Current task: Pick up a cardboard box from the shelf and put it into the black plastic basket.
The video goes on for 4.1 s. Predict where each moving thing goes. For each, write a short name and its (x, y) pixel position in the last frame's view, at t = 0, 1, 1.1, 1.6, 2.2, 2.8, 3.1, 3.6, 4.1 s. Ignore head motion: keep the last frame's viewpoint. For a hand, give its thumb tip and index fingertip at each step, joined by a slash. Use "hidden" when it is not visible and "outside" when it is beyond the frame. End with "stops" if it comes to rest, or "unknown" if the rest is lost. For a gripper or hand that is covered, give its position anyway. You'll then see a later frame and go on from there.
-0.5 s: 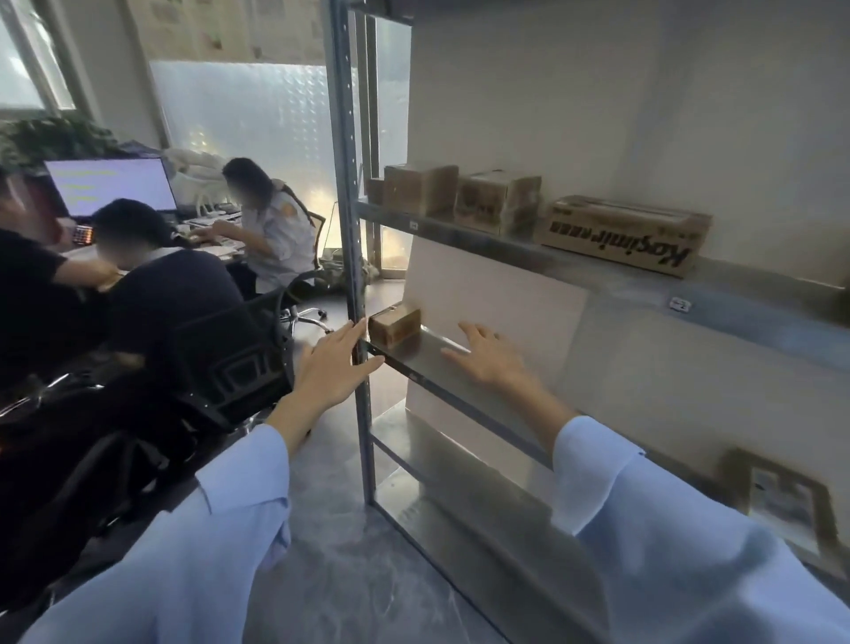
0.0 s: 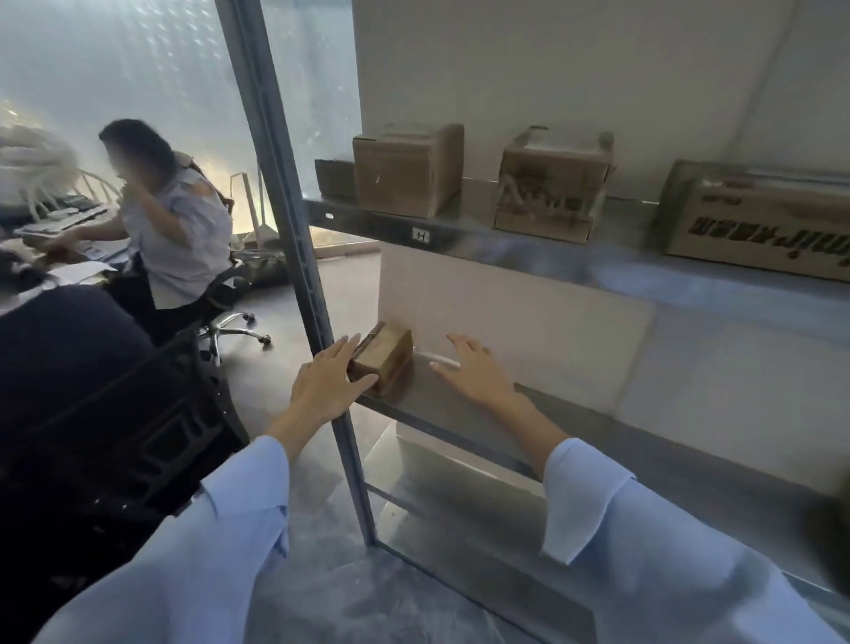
small cardboard box with dark tape and white label: (381, 356) (382, 354) (382, 354) (400, 348) (437, 338) (458, 332) (452, 342) (442, 347) (438, 368)
left hand: (376, 371)/(357, 329) (378, 378)/(368, 340) (377, 378)/(369, 343) (396, 373)/(386, 342) (430, 362)/(415, 312) (448, 363)/(432, 318) (443, 367)/(432, 322) (432, 379)/(424, 330) (428, 399)/(423, 356)
right hand: (432, 360)/(449, 332) (388, 380)/(411, 347) (382, 379)/(407, 347) (393, 373)/(420, 347) (429, 365)/(460, 329) (443, 364)/(490, 328) (444, 367)/(472, 330) (430, 374)/(463, 339) (425, 392)/(460, 359)

